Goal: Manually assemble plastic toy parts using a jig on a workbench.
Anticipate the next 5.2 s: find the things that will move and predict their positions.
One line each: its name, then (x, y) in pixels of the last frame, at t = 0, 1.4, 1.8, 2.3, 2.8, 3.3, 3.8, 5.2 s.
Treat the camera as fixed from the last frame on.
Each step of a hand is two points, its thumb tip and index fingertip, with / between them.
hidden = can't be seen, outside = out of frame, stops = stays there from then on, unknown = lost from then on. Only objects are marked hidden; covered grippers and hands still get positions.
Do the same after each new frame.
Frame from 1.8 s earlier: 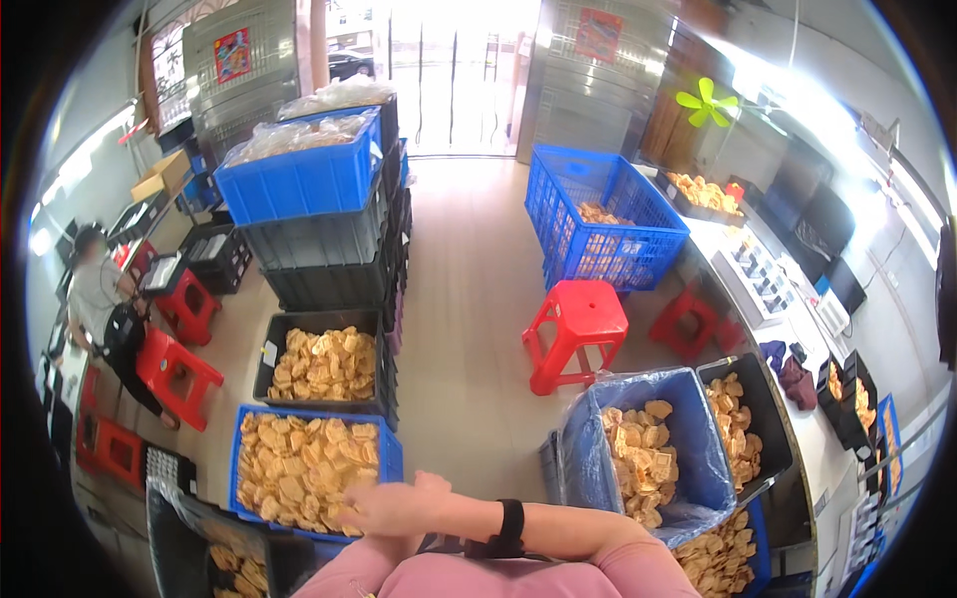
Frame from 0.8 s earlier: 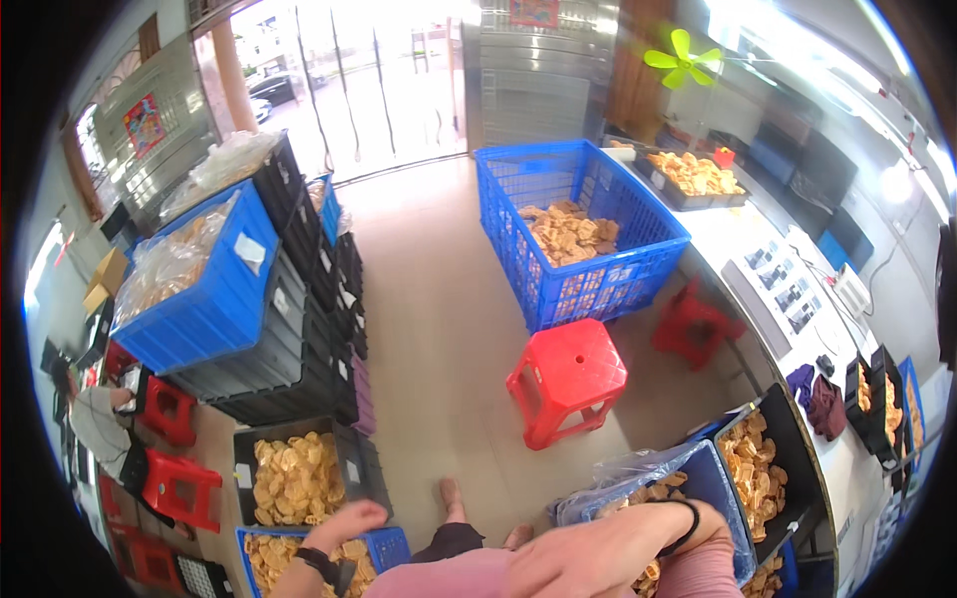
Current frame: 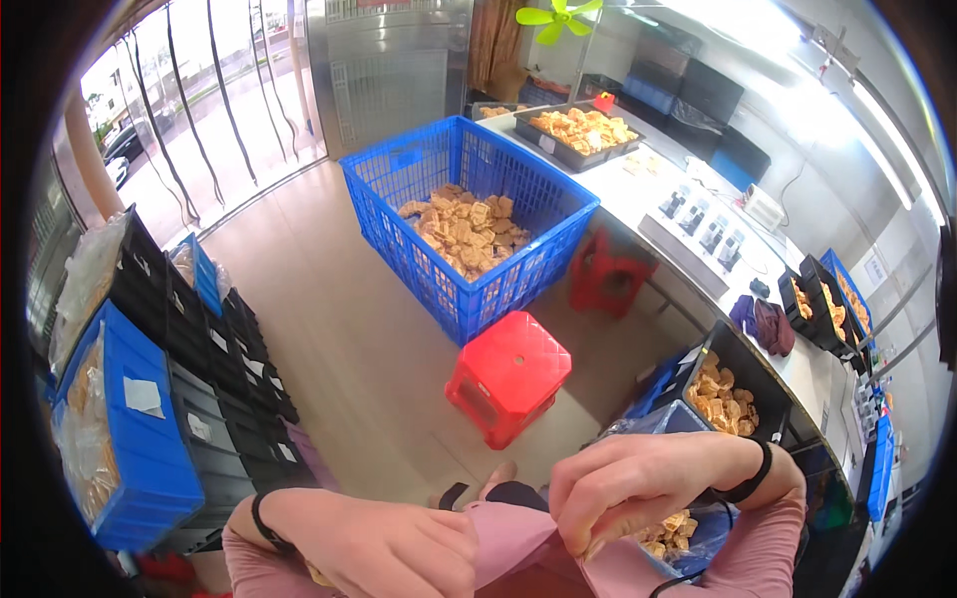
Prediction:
left hand: outside (321, 383)/(321, 385) (399, 325)/(402, 325) (418, 313)/(421, 314) (419, 334)/(422, 337) (357, 343)/(363, 345) (352, 344)/(360, 343) (342, 344)/(348, 344)
right hand: (589, 556)/(576, 546) (507, 425)/(507, 427) (563, 443)/(558, 445) (452, 510)/(449, 510) (447, 513)/(447, 514) (425, 520)/(428, 525) (461, 495)/(463, 498) (456, 484)/(458, 487)

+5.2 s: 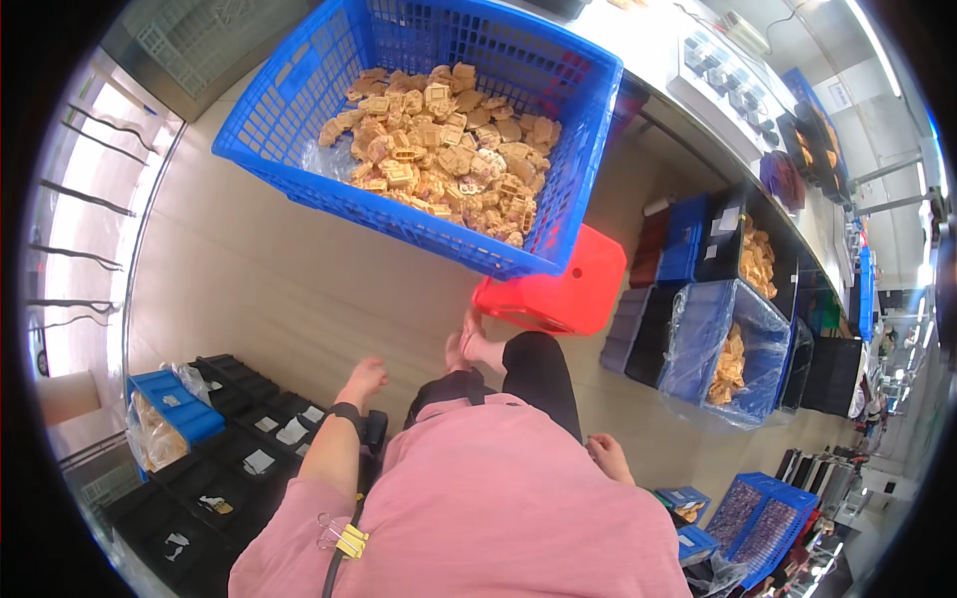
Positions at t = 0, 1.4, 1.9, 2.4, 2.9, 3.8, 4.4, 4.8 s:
large blue perforated basket: (431, 138) (431, 138) (422, 151) (419, 153) (421, 154) (426, 145) (431, 137) (425, 123)
left hand: (382, 373)/(381, 361) (251, 190)/(245, 171) (253, 114)/(245, 103) (277, 78)/(272, 86) (283, 76)/(279, 86) (269, 86)/(266, 93) (271, 40)/(275, 39) (244, 55)/(250, 50)
right hand: (590, 440)/(587, 437) (622, 261)/(619, 259) (596, 205)/(601, 209) (598, 207)/(605, 214) (596, 195)/(604, 205) (585, 210)/(595, 217) (612, 222)/(620, 228) (610, 261)/(612, 262)

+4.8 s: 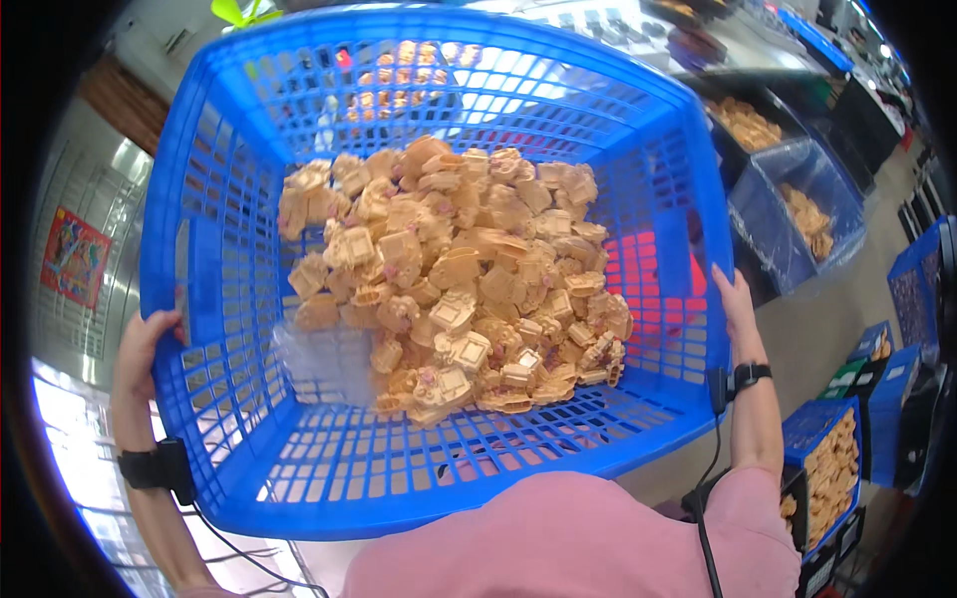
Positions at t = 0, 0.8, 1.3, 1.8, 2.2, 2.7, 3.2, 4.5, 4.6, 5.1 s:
large blue perforated basket: (431, 277) (417, 315) (380, 332) (372, 325) (379, 325) (382, 318) (368, 280) (388, 275) (397, 277) (403, 291)
left hand: (169, 311)/(176, 302) (156, 336)/(159, 344) (157, 349)/(162, 356) (157, 367)/(158, 323) (188, 367)/(177, 307) (179, 367)/(168, 318) (176, 314)/(177, 291) (196, 314)/(203, 304) (200, 322)/(206, 312) (209, 342)/(205, 325)
right hand: (714, 266)/(711, 266) (703, 307)/(698, 304) (695, 312)/(690, 311) (673, 309)/(670, 313) (663, 321)/(666, 321) (664, 311)/(667, 313) (676, 293)/(682, 294) (676, 257)/(686, 258) (676, 256)/(686, 256) (652, 231)/(669, 225)

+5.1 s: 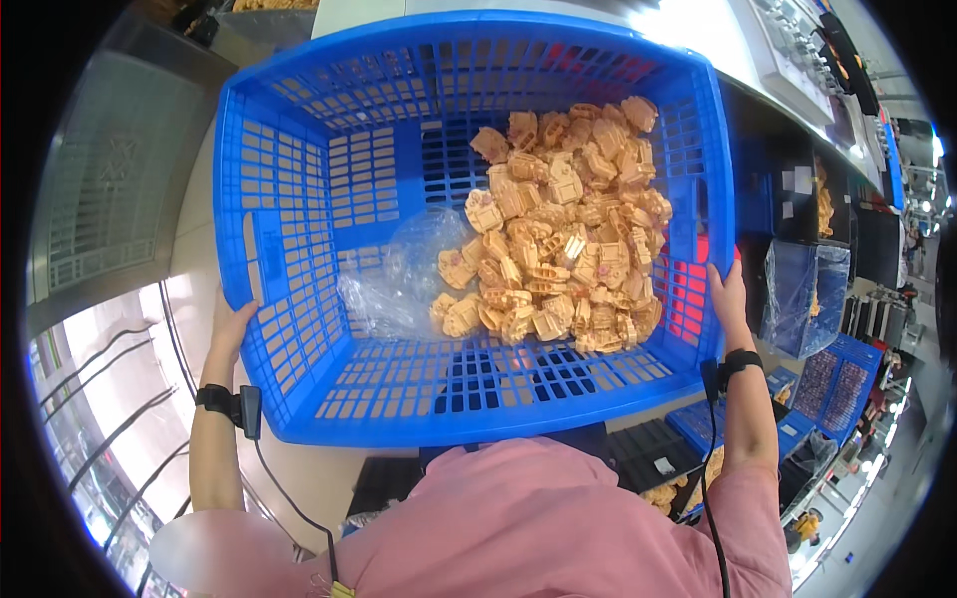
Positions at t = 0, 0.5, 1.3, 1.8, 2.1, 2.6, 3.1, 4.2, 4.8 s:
tan plastic toy part: (464, 315) (464, 315) (464, 315) (460, 311) (438, 279) (577, 206) hidden hidden hidden
left hand: (252, 299)/(237, 274) (441, 305)/(437, 289) (461, 337)/(453, 314) (452, 333)/(450, 316) (432, 296)/(428, 284) (524, 227)/(519, 215) (457, 319)/(449, 309) (446, 269)/(435, 267) (445, 270)/(433, 266)

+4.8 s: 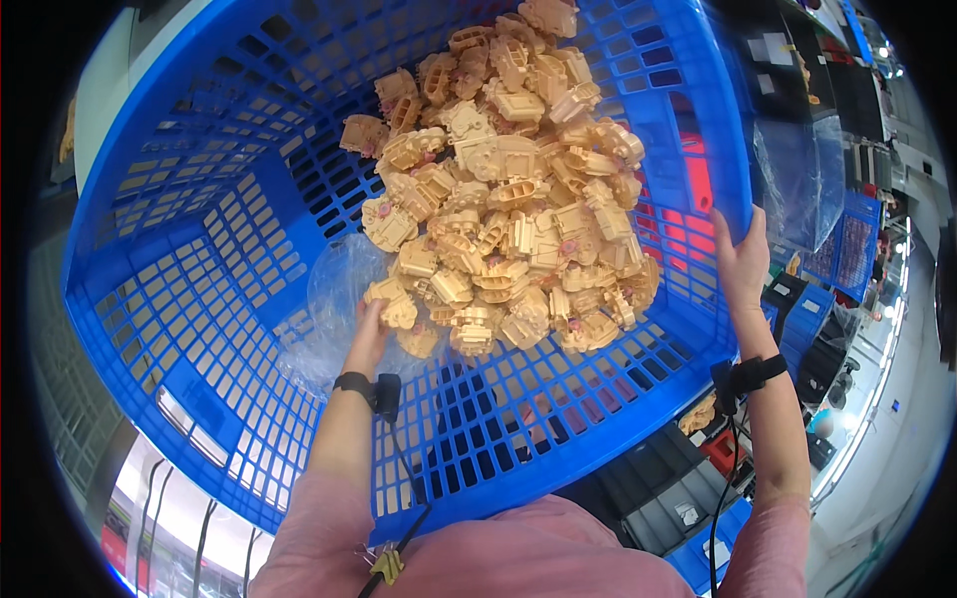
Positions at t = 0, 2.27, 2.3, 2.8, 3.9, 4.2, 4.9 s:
left hand: (387, 300)/(376, 293) (732, 416)/(744, 382) (740, 412)/(751, 379) (715, 364)/(704, 357) (774, 298)/(765, 299) (773, 350)/(757, 345) (785, 157)/(768, 131)
right hand: (719, 213)/(743, 208) (676, 421)/(674, 421) (668, 424)/(665, 423) (709, 393)/(702, 394) (786, 292)/(781, 289) (786, 276)/(779, 272) (806, 219)/(797, 213)

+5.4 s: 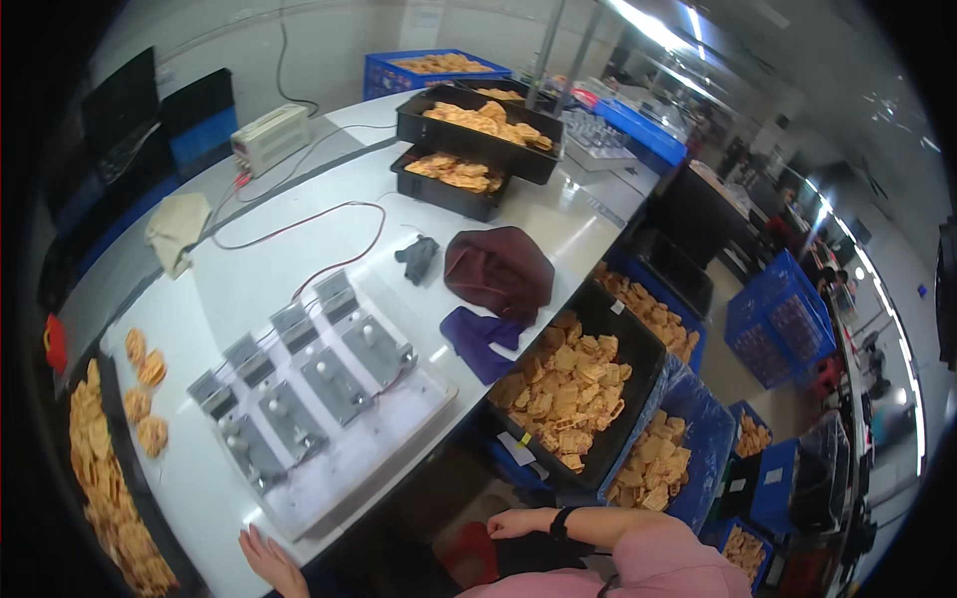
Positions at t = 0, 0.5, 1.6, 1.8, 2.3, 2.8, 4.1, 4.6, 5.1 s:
red plastic stool: (473, 553) (454, 566) (439, 566) (435, 566) (434, 540) stops
left hand: (262, 541)/(246, 531) (265, 558)/(237, 541) (238, 558)/(244, 551) (267, 554)/(252, 548) (266, 541)/(249, 523) (261, 522)/(245, 508) (186, 587)/(175, 562) outside outside
right hand: (491, 541)/(489, 535) (444, 587)/(445, 583) (415, 573)/(415, 570) (398, 555)/(399, 552) (411, 537)/(409, 532) (428, 473)/(415, 477) (444, 341)/(433, 356) (425, 350)/(415, 345) (434, 345)/(425, 341)

